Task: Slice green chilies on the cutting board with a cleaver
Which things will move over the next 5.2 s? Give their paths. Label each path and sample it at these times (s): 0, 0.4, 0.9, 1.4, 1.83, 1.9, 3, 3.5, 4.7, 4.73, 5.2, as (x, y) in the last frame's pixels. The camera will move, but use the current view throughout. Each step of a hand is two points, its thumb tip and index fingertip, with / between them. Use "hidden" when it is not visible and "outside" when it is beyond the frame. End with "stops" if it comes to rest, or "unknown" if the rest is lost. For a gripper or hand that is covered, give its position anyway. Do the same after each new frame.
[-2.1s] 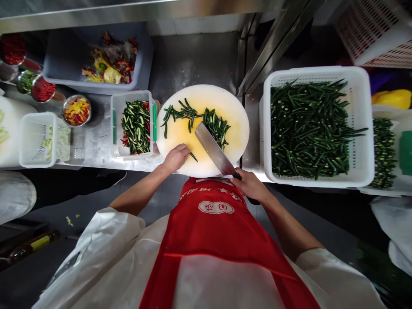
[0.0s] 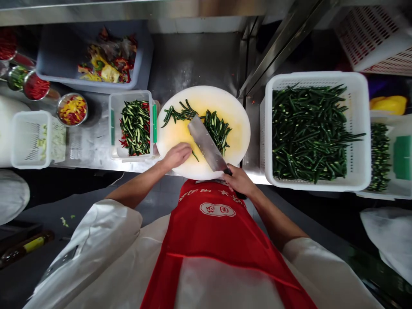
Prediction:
steel cleaver with black handle: (209, 146) (210, 163) (216, 153) (215, 164) (205, 141) (212, 137) (215, 158) (214, 160) (208, 158) (208, 158) (203, 148)
green chili: hidden (171, 120) (196, 158) (199, 159) (196, 157) (196, 156) hidden hidden hidden hidden hidden
green chili: hidden hidden hidden hidden hidden hidden (168, 114) (168, 114) (194, 154) stops
left hand: (188, 149)/(191, 149) (169, 124)/(170, 123) (191, 156)/(193, 157) (196, 159)/(198, 158) (192, 156)/(194, 156) (189, 148)/(190, 149) (194, 154)/(197, 152) (196, 157)/(198, 156) (194, 155)/(196, 156) stops
right hand: (224, 175)/(224, 176) (232, 186)/(233, 188) (234, 180)/(235, 182) (237, 190)/(237, 191) (221, 171)/(221, 173) (225, 171)/(226, 173) (231, 184)/(231, 186) (233, 186)/(235, 188) (229, 184)/(232, 186) (230, 184)/(233, 187) (219, 176)/(221, 177)

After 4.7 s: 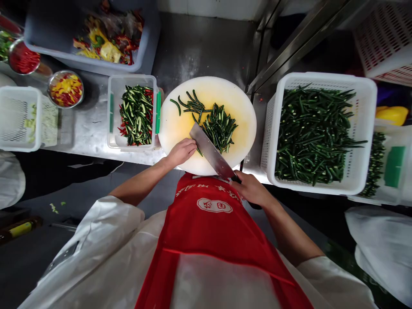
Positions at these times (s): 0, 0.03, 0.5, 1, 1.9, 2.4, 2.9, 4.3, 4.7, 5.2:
steel cleaver with black handle: (212, 154) (211, 154) (207, 142) (219, 152) (202, 141) (207, 146) (213, 152) (212, 145) (206, 160) (210, 155)
green chili: (177, 105) (177, 105) (177, 105) (180, 122) (197, 151) hidden hidden hidden hidden hidden
green chili: hidden hidden hidden hidden hidden (188, 111) (193, 147) hidden hidden hidden
green chili: hidden hidden hidden hidden hidden hidden hidden (191, 109) (186, 111) (198, 152)
left hand: (196, 149)/(198, 150) (196, 149)/(198, 150) (195, 148)/(197, 149) (174, 120)/(178, 120) (195, 147)/(195, 149) (179, 113)/(184, 112) (191, 150)/(192, 152) (190, 136)/(192, 137) (180, 114)/(182, 114) (195, 151)/(197, 152)
right hand: (232, 181)/(234, 183) (232, 181)/(235, 184) (222, 172)/(223, 173) (232, 181)/(232, 182) (218, 169)/(218, 171) unknown

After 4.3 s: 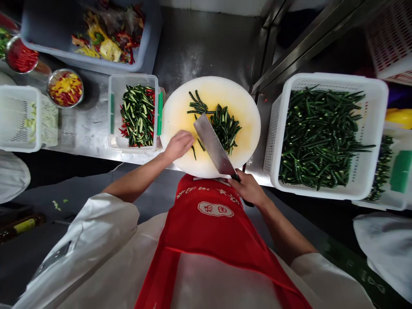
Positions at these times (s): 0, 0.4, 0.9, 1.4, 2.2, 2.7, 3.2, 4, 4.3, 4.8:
steel cleaver with black handle: (214, 148) (208, 164) (213, 158) (203, 145) (220, 157) (214, 155) (213, 160) (211, 168) (219, 154) (212, 161)
green chili: (194, 112) (188, 113) (200, 156) (202, 156) hidden hidden hidden hidden hidden hidden
green chili: hidden hidden (203, 118) (203, 118) (195, 130) (196, 150) (196, 149) hidden hidden hidden
green chili: hidden hidden hidden hidden hidden hidden hidden (205, 110) (195, 149) (196, 151)
left hand: (193, 139)/(194, 139) (182, 116)/(184, 116) (198, 154)/(199, 155) (198, 155)/(199, 156) (187, 130)/(190, 130) (194, 150)/(196, 152) (194, 151)/(197, 152) (199, 111)/(197, 111) (192, 147)/(193, 145) (193, 152)/(195, 152)
right hand: (228, 178)/(228, 179) (229, 190)/(226, 191) (233, 187)/(235, 190) (220, 176)/(219, 177) (234, 187)/(234, 189) (231, 188)/(232, 190) (231, 191)/(230, 192) (234, 197)/(233, 201) (232, 186)/(230, 186) (233, 190)/(236, 193)

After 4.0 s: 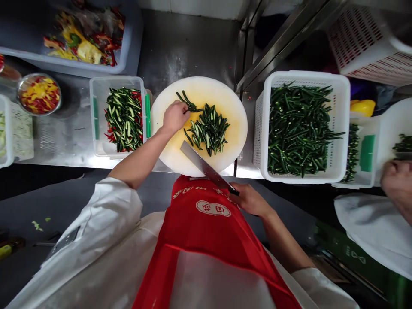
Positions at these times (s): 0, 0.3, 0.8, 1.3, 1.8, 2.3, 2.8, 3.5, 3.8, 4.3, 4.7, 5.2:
steel cleaver with black handle: (204, 167) (211, 152) (205, 159) (210, 141) (199, 167) (204, 151) (192, 150) (197, 161) (205, 151) (199, 155) (207, 150) (207, 151)
green chili: (194, 110) (187, 149) (188, 151) (187, 147) hidden hidden hidden hidden hidden hidden hidden hidden
green chili: hidden hidden hidden hidden (185, 117) (182, 150) (185, 152) hidden hidden hidden hidden hidden
green chili: hidden hidden hidden hidden hidden (182, 109) (182, 109) (181, 115) (184, 152) (186, 151) (185, 150) hidden
green chili: hidden hidden hidden hidden hidden (187, 108) (187, 108) (187, 108) (187, 108) (187, 108) (187, 108) (178, 142)
left hand: (188, 111)/(186, 111) (184, 147)/(185, 145) (185, 151)/(187, 151) (182, 130)/(185, 131) (178, 119)/(181, 119) (179, 148)/(180, 149) (183, 152)/(184, 153) (174, 115)/(177, 116) (181, 148)/(182, 150) (185, 155)/(186, 155) (182, 116)/(185, 114) (176, 138)/(178, 139)
right hand: (228, 192)/(228, 196) (226, 181)/(224, 182) (227, 185)/(230, 188) (222, 174)/(222, 175) (221, 192)/(216, 191) (222, 180)/(223, 181) (214, 176)/(214, 177) (218, 188)/(217, 189) (221, 181)/(221, 182) (216, 179)/(217, 180) (221, 181)/(220, 182) (221, 180)/(223, 182)

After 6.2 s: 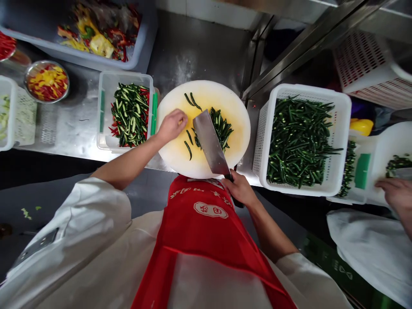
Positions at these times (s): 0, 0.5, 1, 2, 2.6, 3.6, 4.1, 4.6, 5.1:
steel cleaver with black handle: (211, 144) (205, 156) (201, 151) (199, 164) (202, 150) (250, 144) (229, 150) (225, 157) (152, 131)
pile of sliced green chilies: (220, 129) (220, 129) (220, 129) (220, 129) (220, 129) (220, 129) (223, 137) (220, 136) (128, 115)
green chili: (189, 100) (182, 109) (186, 147) hidden hidden hidden hidden hidden hidden
green chili: (194, 101) (194, 101) (194, 101) (195, 104) (185, 148) hidden hidden hidden hidden
left hand: (187, 122)/(190, 122) (179, 107)/(183, 108) (182, 146)/(184, 148) (189, 101)/(196, 99) (183, 144)/(184, 146) (192, 132)/(194, 131) (222, 135)/(213, 121) (224, 136)/(217, 121) (136, 107)/(124, 93)
right hand: (221, 178)/(222, 180) (220, 184)/(220, 186) (217, 180)/(218, 182) (222, 190)/(220, 191) (217, 179)/(219, 181) (243, 172)/(248, 174) (226, 176)/(229, 175) (223, 182)/(225, 180) (149, 159)/(155, 156)

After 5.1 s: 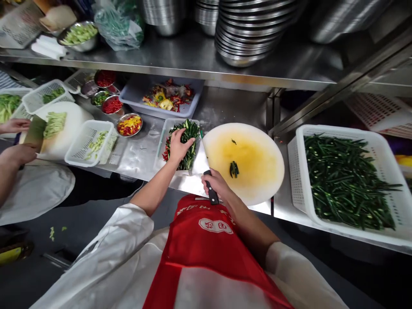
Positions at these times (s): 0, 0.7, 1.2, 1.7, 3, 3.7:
steel cleaver with black handle: (206, 154) (216, 157) (245, 187) (238, 184) (227, 165) (267, 179)
pile of sliced green chilies: (187, 143) (179, 143) stops
left hand: (193, 138)/(186, 129) (178, 135)/(178, 130) (220, 166)/(219, 155) (228, 173)/(228, 163) (193, 139)/(193, 132) (308, 171)/(317, 162)
right hand: (202, 177)/(205, 175) (215, 186)/(220, 187) (236, 214)/(240, 217) (231, 213)/(235, 215) (222, 194)/(227, 196) (272, 197)/(272, 201)

